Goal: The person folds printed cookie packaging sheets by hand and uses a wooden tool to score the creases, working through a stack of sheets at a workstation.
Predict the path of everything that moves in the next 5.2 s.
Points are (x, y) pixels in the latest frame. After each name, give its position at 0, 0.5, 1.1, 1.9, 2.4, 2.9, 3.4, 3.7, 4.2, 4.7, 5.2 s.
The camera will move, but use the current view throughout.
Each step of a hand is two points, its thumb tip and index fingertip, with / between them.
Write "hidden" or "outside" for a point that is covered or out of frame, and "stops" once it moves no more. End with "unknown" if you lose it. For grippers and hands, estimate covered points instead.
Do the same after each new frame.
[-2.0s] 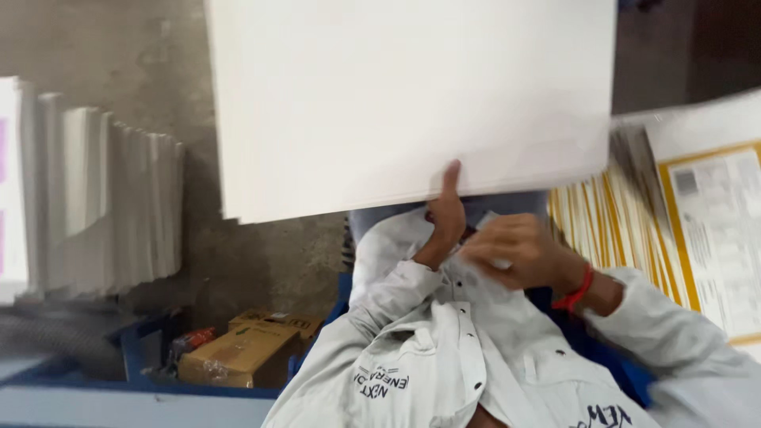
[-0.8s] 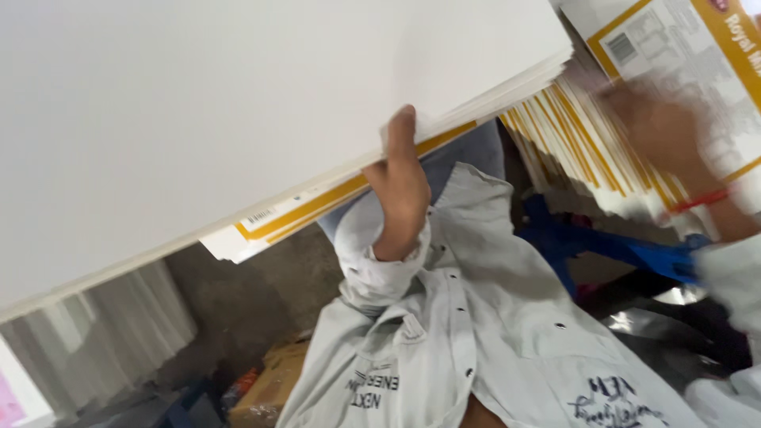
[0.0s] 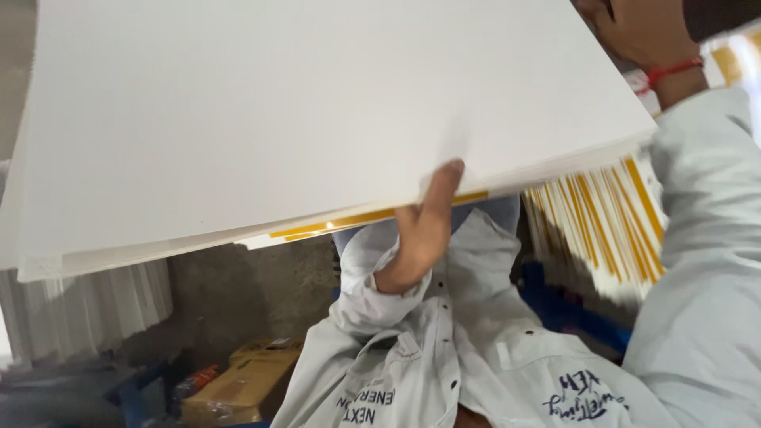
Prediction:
bundle of printed cookie sheets: (327, 113) (327, 65) (400, 56) (379, 63) (384, 60) (375, 63) (380, 50) (368, 86) (389, 68) (385, 73) (420, 74)
left hand: (452, 172)/(458, 162) (395, 146)/(395, 144) (465, 165)/(469, 157) (344, 161)/(393, 118) (270, 157)/(255, 156) (209, 124)/(201, 127) (241, 123)/(231, 122) (262, 162)/(241, 139) (272, 135)/(239, 123) (273, 167)/(270, 154) (316, 151)/(285, 146)

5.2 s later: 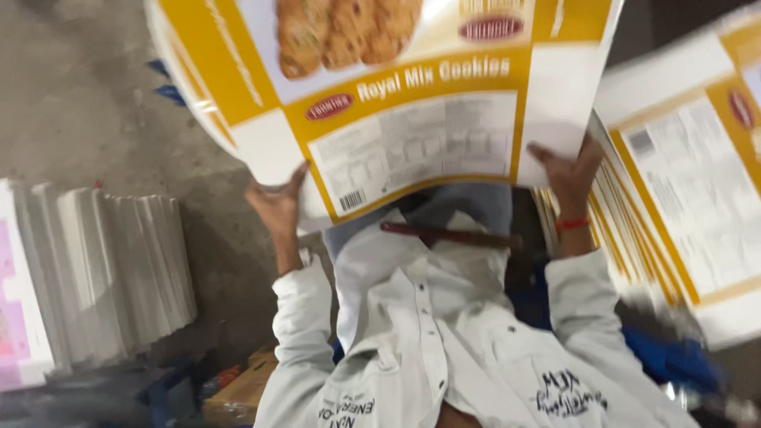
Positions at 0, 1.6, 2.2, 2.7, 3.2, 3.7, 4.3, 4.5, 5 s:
red-bladed knife with wooden handle: (451, 234) (451, 234) (450, 241) (473, 229) (470, 205) (484, 168) (489, 48) (467, 62) (292, 168)
bundle of printed cookie sheets: (398, 83) (672, 155) stops
bundle of printed cookie sheets: hidden (356, 66) (328, 91) (347, 50) (328, 19) (326, 42) (337, 25) (336, 25) (360, 40)
roll of laminated cookie sheets: hidden (375, 85) (334, 110) (358, 78) (340, 44) (340, 76) (348, 71) (347, 71) (380, 93)
left hand: (303, 169)/(274, 167) (385, 4)/outside (280, 54)/(267, 63) (285, 43)/(270, 29) (312, 91)/(295, 65) (322, 88)/(288, 50) (317, 47)/(285, 10) (319, 45)/(287, 10) (368, 103)/(337, 29)

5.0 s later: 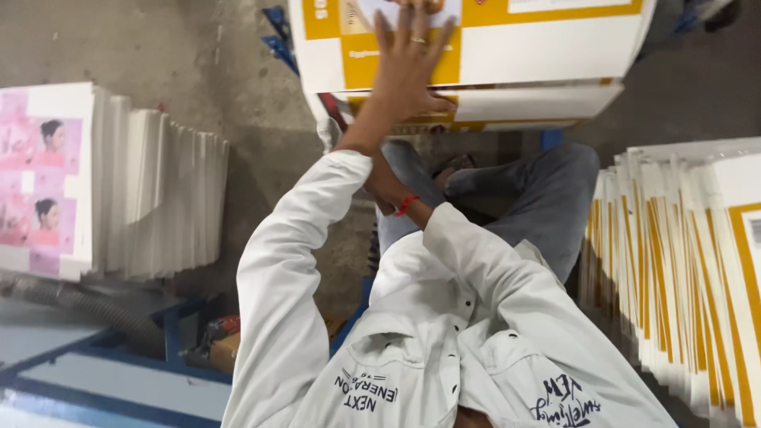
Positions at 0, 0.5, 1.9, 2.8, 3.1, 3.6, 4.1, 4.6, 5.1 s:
red-bladed knife with wooden handle: (354, 140) (481, 138) (593, 104) (539, 98) (492, 115) (626, 64) (593, 92) (592, 97) (568, 164)
bundle of printed cookie sheets: (470, 36) outside outside (431, 27) (433, 30) (434, 28) (440, 26) (445, 33) (443, 35)
roll of laminated cookie sheets: (470, 95) (437, 66) (440, 73) (454, 98) stops
left hand: (453, 101)/(451, 18) outside outside (412, 75)/(427, 14) (414, 80)/(429, 21) (422, 68)/(432, 13) (427, 63)/(434, 8) (432, 65)/(442, 7) (433, 60)/(441, 0)
right hand: (343, 156)/(344, 159) (476, 147)/(467, 155) (584, 103)/(573, 112) (537, 95)/(520, 98) (495, 105)/(482, 107) (626, 74)/(631, 83) (599, 104)/(600, 111) (605, 113)/(605, 117) (566, 175)/(578, 169)

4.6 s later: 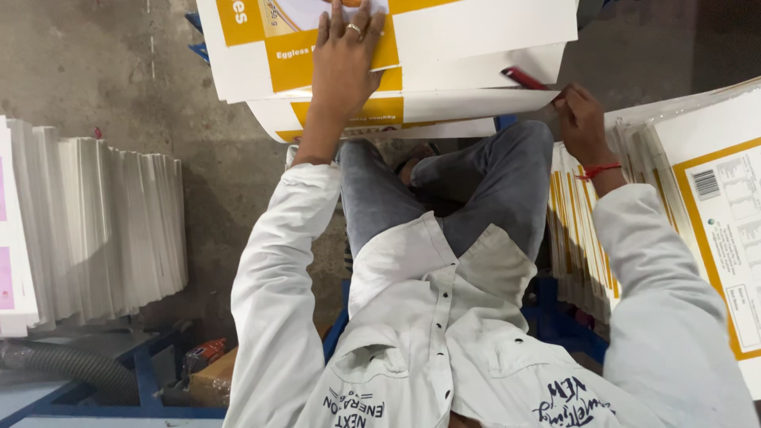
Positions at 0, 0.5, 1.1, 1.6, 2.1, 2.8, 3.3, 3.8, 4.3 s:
red-bladed knife with wooden handle: (541, 87) (528, 156) (471, 122) (524, 119) (537, 83) (419, 101) (537, 46) (427, 110) (540, 48)
bundle of printed cookie sheets: (386, 36) (385, 38) (395, 44) (388, 54) (381, 34) (371, 4) outside (368, 11) outside
roll of laminated cookie sheets: (410, 101) (410, 101) (410, 101) (410, 101) (406, 92) (399, 80) (395, 60) (396, 94) (398, 66)
left hand: (379, 69)/(379, 9) (378, 64)/(377, 3) (378, 73)/(378, 14) (383, 98)/(380, 45) unknown
right hand: (557, 99)/(557, 102) (527, 164)/(538, 157) (481, 135)/(478, 118) (515, 119)/(498, 120) (541, 78)/(522, 94) (420, 74)/(415, 83) (535, 34)/(526, 41) (415, 95)/(415, 108) (534, 34)/(525, 42)

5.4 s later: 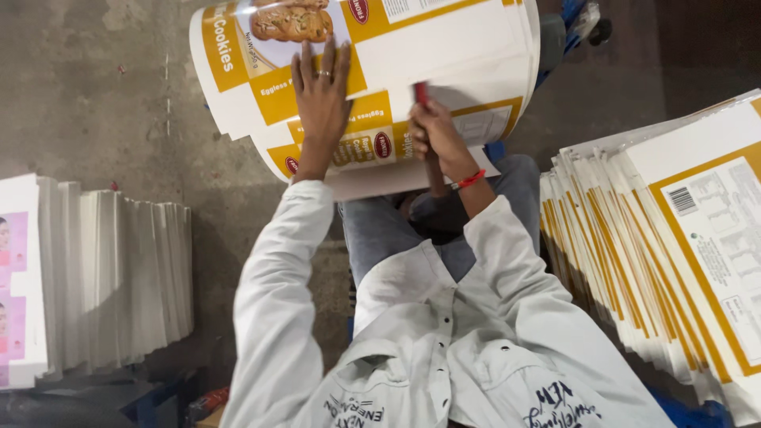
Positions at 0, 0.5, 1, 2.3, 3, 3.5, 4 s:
red-bladed knife with wooden handle: (429, 139) (508, 85) (420, 157) (510, 83) (422, 115) (411, 156) (453, 259)
bundle of printed cookie sheets: (363, 50) (346, 19) (358, 59) hidden (338, 46) (358, 82) (355, 99)
roll of laminated cookie sheets: (386, 128) (379, 102) (395, 140) hidden (374, 113) (403, 150) (403, 150)
left hand: (352, 98)/(346, 48) (325, 48)/(313, 1) (354, 123)/(339, 71) unknown
right hand: (422, 107)/(422, 116) (501, 70)/(496, 79) (410, 131)/(410, 142) (527, 70)/(519, 84) (443, 107)/(442, 116) (424, 137)/(422, 148) (459, 259)/(459, 255)

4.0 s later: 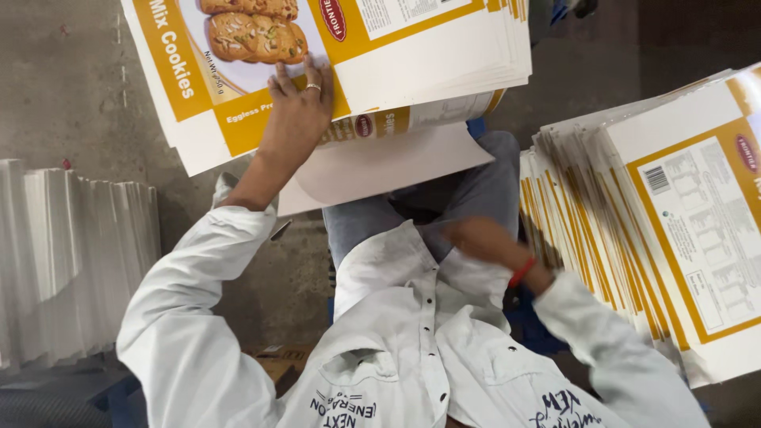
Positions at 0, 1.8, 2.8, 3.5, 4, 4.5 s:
red-bladed knife with wooden handle: (446, 232) (435, 257) stops
bundle of printed cookie sheets: (333, 65) (333, 78) (337, 79) (357, 87) (405, 79) (406, 57)
left hand: (315, 101)/(320, 64) (286, 183)/(307, 156) (252, 230)/(248, 221) (203, 248)/(201, 240) (147, 209)/(162, 196) (274, 123)/(264, 114)
right hand: (442, 234)/(442, 231) (422, 141)/(419, 137) (412, 147)/(407, 145) (560, 75)/(565, 71) (760, 24)/outside (621, 152)/(630, 120)

